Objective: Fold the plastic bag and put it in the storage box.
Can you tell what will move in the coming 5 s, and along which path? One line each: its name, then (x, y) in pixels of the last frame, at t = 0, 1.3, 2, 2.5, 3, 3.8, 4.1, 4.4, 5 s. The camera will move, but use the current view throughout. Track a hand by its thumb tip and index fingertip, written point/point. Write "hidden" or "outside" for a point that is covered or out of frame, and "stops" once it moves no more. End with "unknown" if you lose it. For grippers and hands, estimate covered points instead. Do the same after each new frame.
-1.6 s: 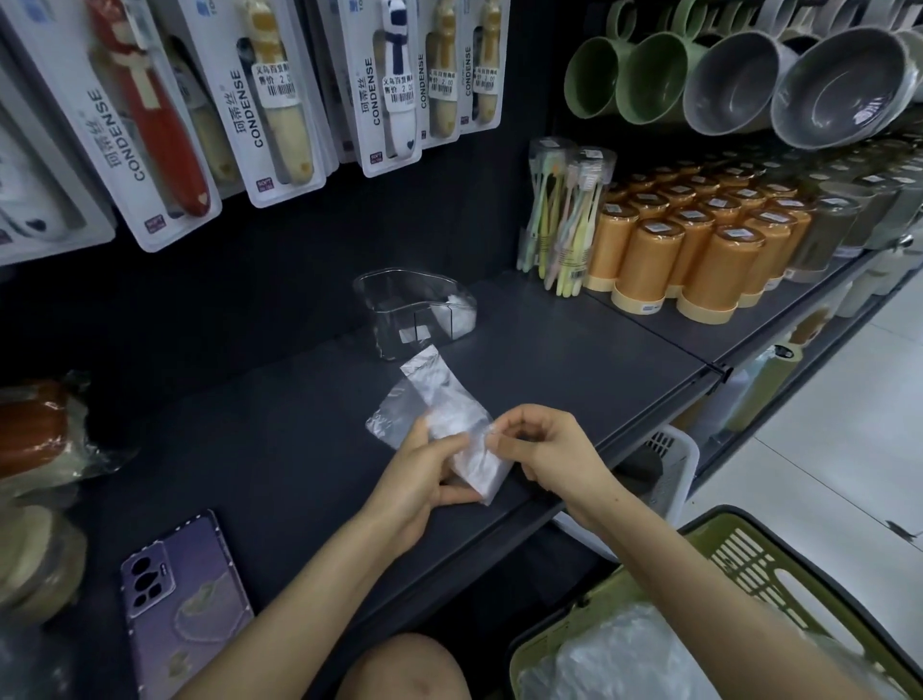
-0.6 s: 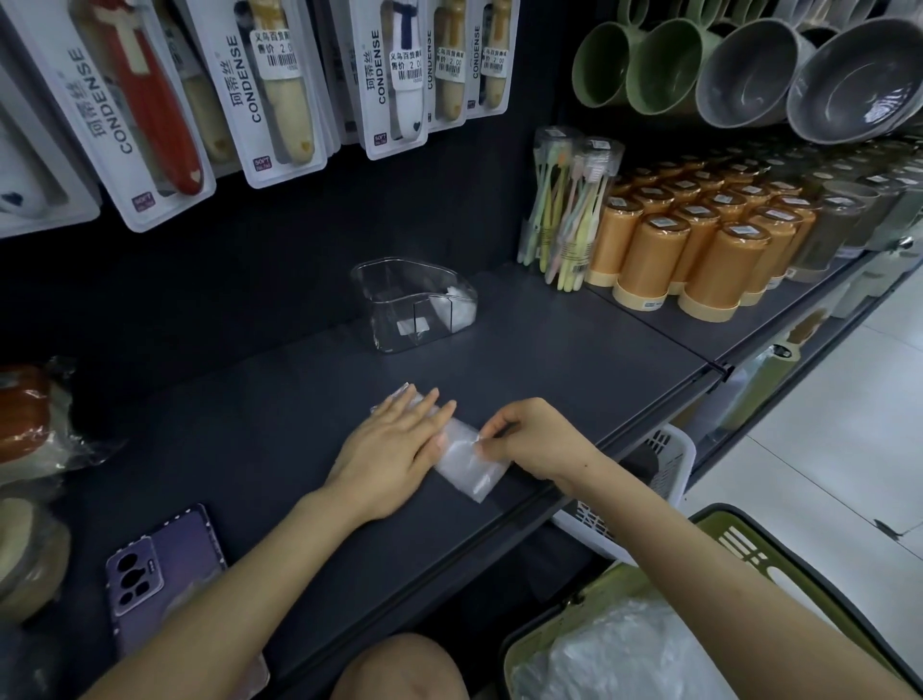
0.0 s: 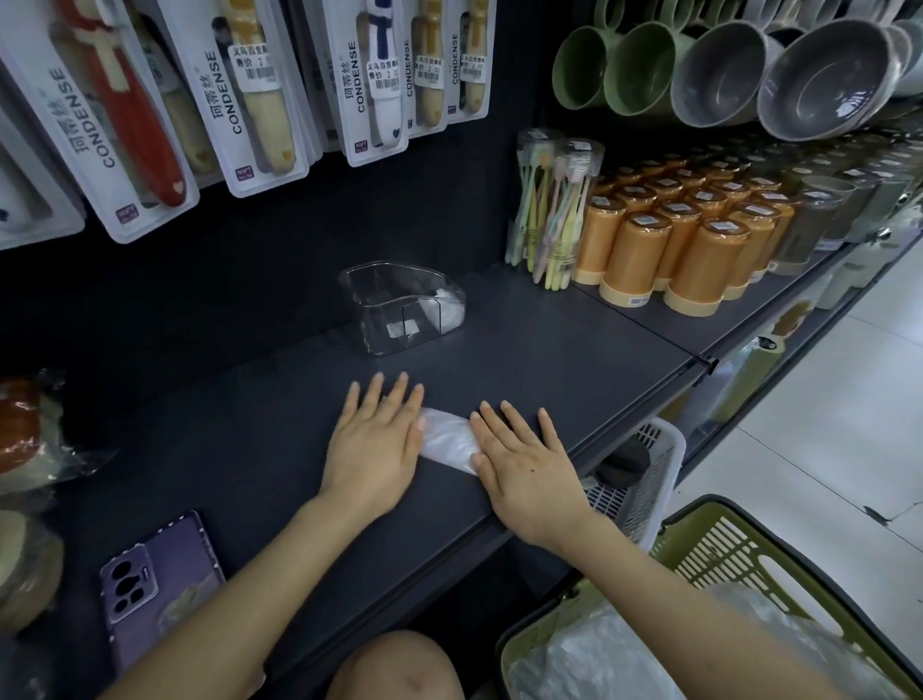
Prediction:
translucent plastic bag: (447, 440) (455, 433) (518, 440) (517, 474) (522, 467) (532, 372) (543, 368) (545, 373) (538, 367)
clear plastic storage box: (402, 306) (402, 306) (402, 306) (402, 306) (402, 306) (402, 306) (402, 306) (404, 305) (473, 364)
left hand: (430, 416)/(421, 382) (445, 411)/(439, 375) (504, 438)/(510, 420) (497, 399)/(517, 439) (528, 444)/(518, 430) (512, 402)/(509, 406) (391, 318)/(372, 328) (379, 293)/(360, 291) (416, 373)/(410, 331)
right hand: (476, 438)/(482, 433) (512, 438)/(517, 453) (526, 443)/(512, 439) (543, 438)/(528, 435) (536, 416)/(531, 426) (533, 393)/(534, 406) (545, 379)/(563, 412) (550, 386)/(573, 416) (539, 377)/(552, 399)

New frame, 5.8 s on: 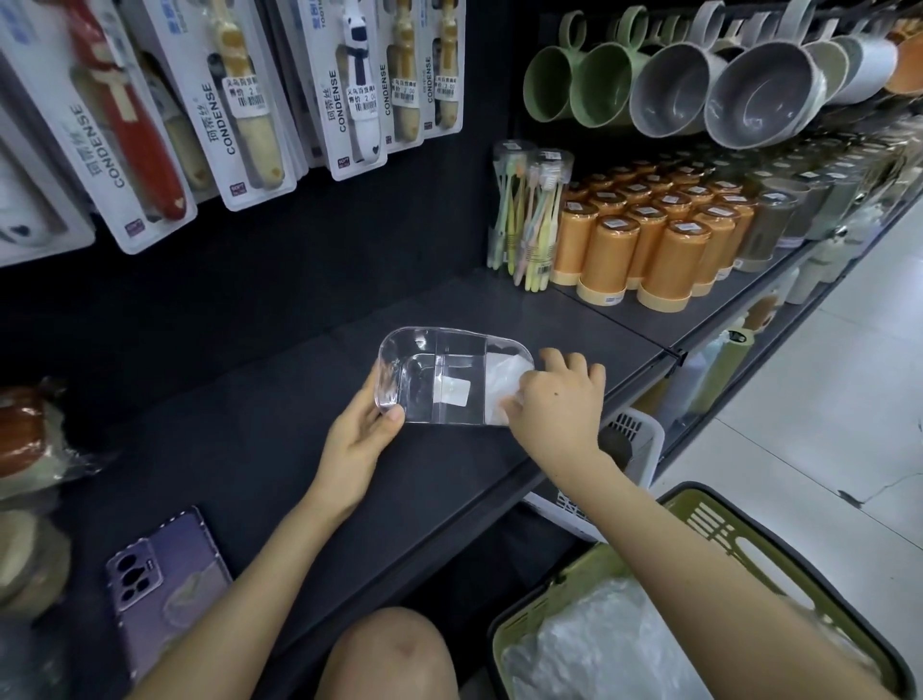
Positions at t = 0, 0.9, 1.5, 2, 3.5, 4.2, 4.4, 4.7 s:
translucent plastic bag: (505, 387) (505, 375) (517, 367) (487, 404) (557, 344) stops
clear plastic storage box: (453, 378) (461, 366) (471, 362) (440, 400) (541, 319) (549, 315) stops
left hand: (402, 410)/(394, 363) (430, 400)/(396, 348) (418, 389)/(408, 346) (380, 417)/(373, 371) (408, 436)/(369, 389) (400, 432)/(362, 399) (401, 446)/(372, 417) (396, 452)/(370, 428)
right hand: (520, 401)/(537, 399) (506, 410)/(526, 365) (513, 382)/(533, 357) (473, 428)/(477, 377) (532, 337)/(567, 302) (637, 642)/(661, 596) (634, 654)/(646, 638) (631, 613)/(642, 548)

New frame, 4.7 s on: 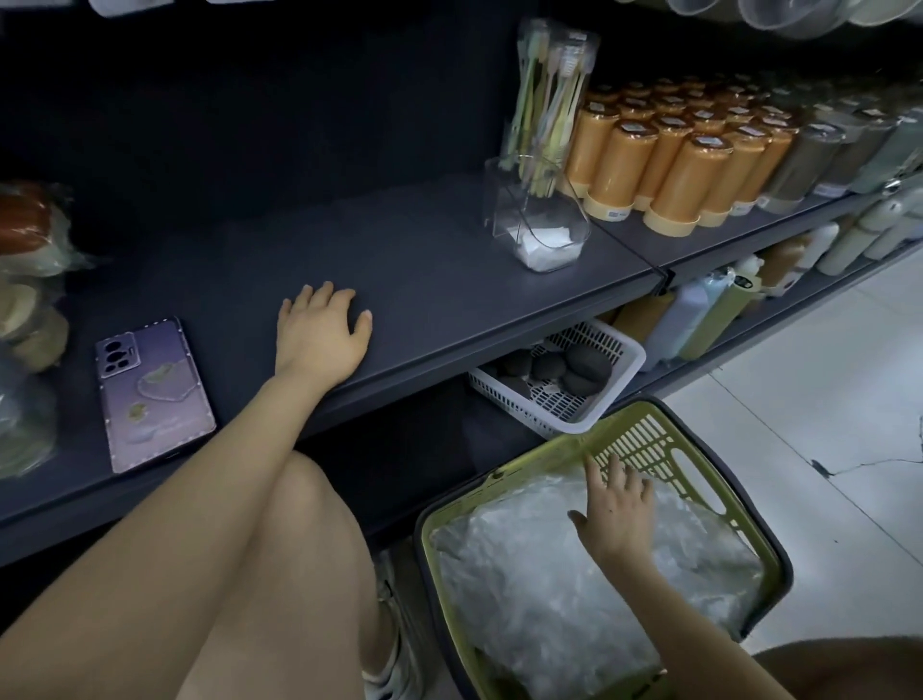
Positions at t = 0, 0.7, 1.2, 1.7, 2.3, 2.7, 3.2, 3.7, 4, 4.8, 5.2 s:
translucent plastic bag: hidden (553, 488) (485, 387) (436, 380) (383, 339) (378, 346) (365, 271) (324, 267) (326, 264) (351, 285) (365, 272)
left hand: (366, 310)/(347, 289) (363, 304)/(353, 302) (503, 296)/(438, 197) (434, 277)/(430, 234) (280, 220)/(280, 249) (467, 218)/(461, 209) (299, 175)/(299, 166) (212, 150)/(199, 150) (199, 125)/(223, 127) (230, 181)/(244, 197) (263, 238)/(257, 277)
right hand: (563, 501)/(588, 452) (538, 381)/(554, 401) (441, 221)/(496, 259) (482, 188)/(466, 234) (497, 276)/(510, 298) (439, 186)/(447, 209) (468, 306)/(480, 209) (520, 288)/(527, 298) (531, 266)/(565, 296) (464, 181)/(508, 149) (433, 319)/(449, 318)

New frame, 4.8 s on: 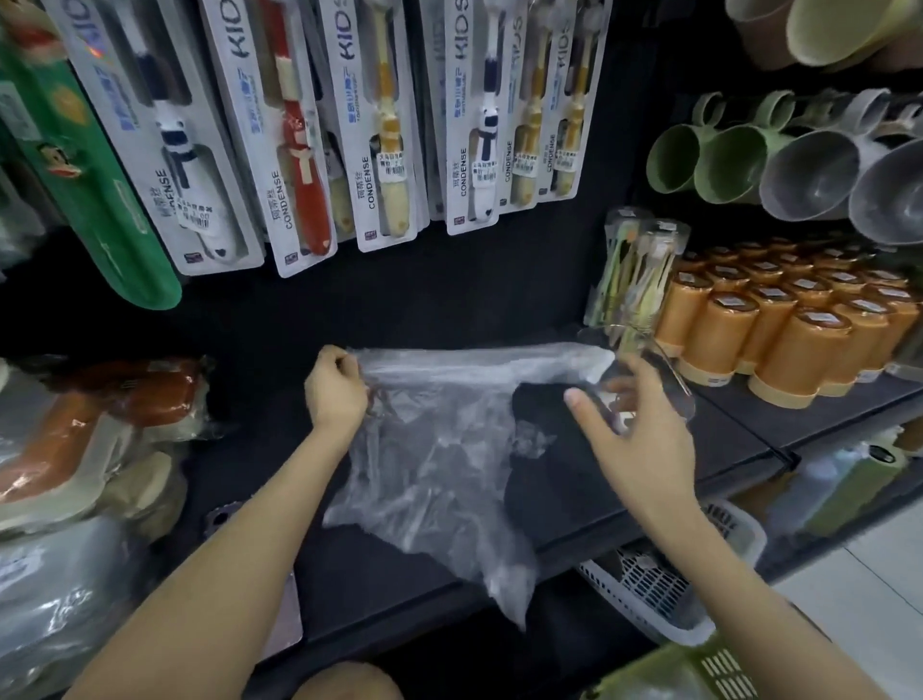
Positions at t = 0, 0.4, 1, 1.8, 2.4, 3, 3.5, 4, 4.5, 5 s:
translucent plastic bag: (440, 450) (459, 451) (456, 459) (452, 460) (452, 464) (459, 458) (457, 464) (446, 464) (428, 490) (425, 480)
left hand: (344, 355)/(353, 367) (366, 409)/(353, 441) (391, 507)/(391, 516) (314, 470)/(317, 472) (321, 475)/(326, 472) (317, 497)/(317, 488) (362, 534)/(380, 502) (418, 511)/(397, 457) (381, 417)/(359, 391) (385, 421)/(352, 390)
right hand: (572, 389)/(612, 349) (527, 510)/(542, 506) (539, 504)/(548, 524) (595, 496)/(591, 472) (581, 530)/(589, 516) (609, 474)/(602, 471) (619, 457)/(620, 436) (523, 530)/(521, 513) (404, 426)/(414, 392) (450, 414)/(460, 385)

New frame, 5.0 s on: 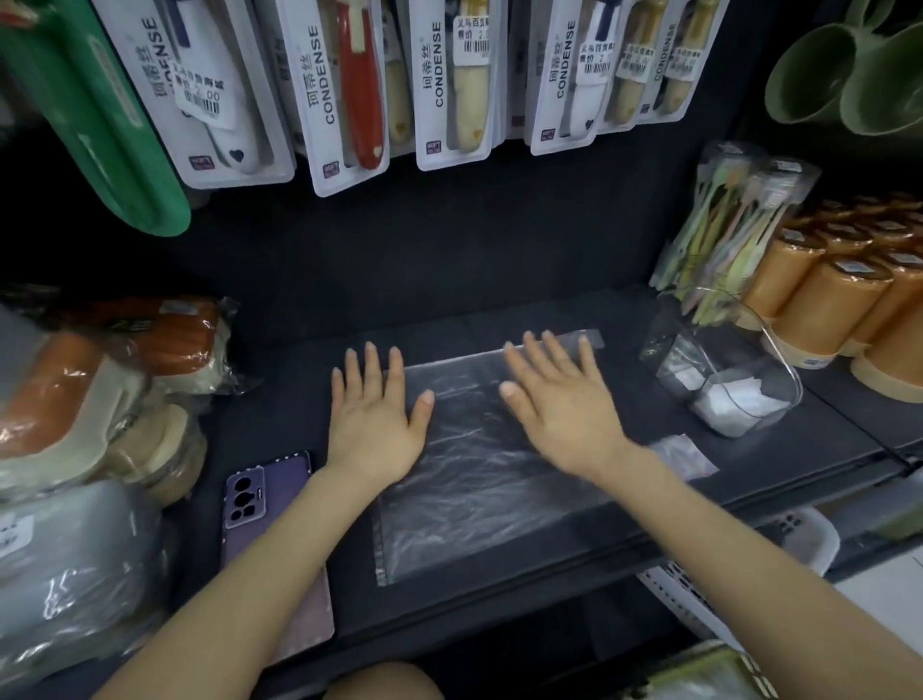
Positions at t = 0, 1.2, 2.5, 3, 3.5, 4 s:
translucent plastic bag: (469, 455) (559, 548) (531, 475) (538, 475) (561, 477) (572, 476)
left hand: (426, 384)/(388, 346) (379, 571)/(421, 510) (414, 420)/(402, 428) (490, 472)/(462, 401) (494, 491)/(467, 403) (504, 503)/(482, 411)
right hand: (504, 382)/(512, 348) (593, 538)/(605, 577) (558, 442)/(566, 452) (563, 436)/(568, 447) (716, 472)/(694, 441) (517, 458)/(517, 415)

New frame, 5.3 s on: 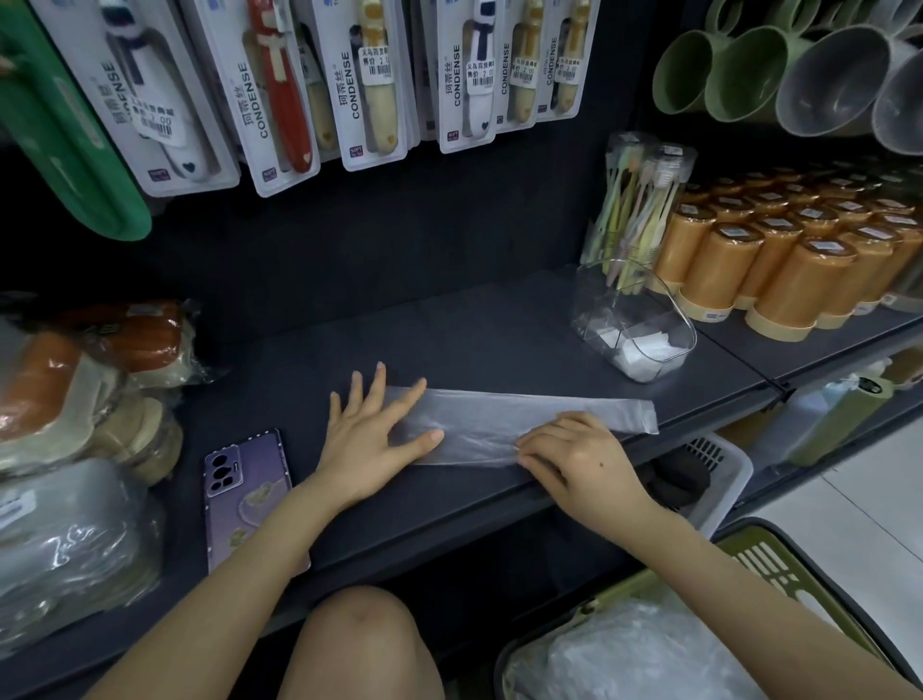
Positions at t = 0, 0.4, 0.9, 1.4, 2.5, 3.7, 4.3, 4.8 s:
translucent plastic bag: (490, 427) (478, 413) (474, 414) (487, 417) (497, 420) (455, 395) (465, 408) (479, 431)
left hand: (443, 432)/(425, 375) (398, 400)/(389, 424) (367, 374)/(357, 365) (443, 418)/(429, 373) (455, 424)/(421, 361) (455, 400)/(468, 385) (444, 386)/(445, 372) (439, 380)/(419, 356)
right hand: (518, 451)/(522, 459) (518, 386)/(525, 406) (517, 391)/(541, 410) (519, 391)/(534, 407) (589, 420)/(596, 407) (504, 356)/(494, 375) (481, 424)/(501, 427) (512, 445)/(526, 437)

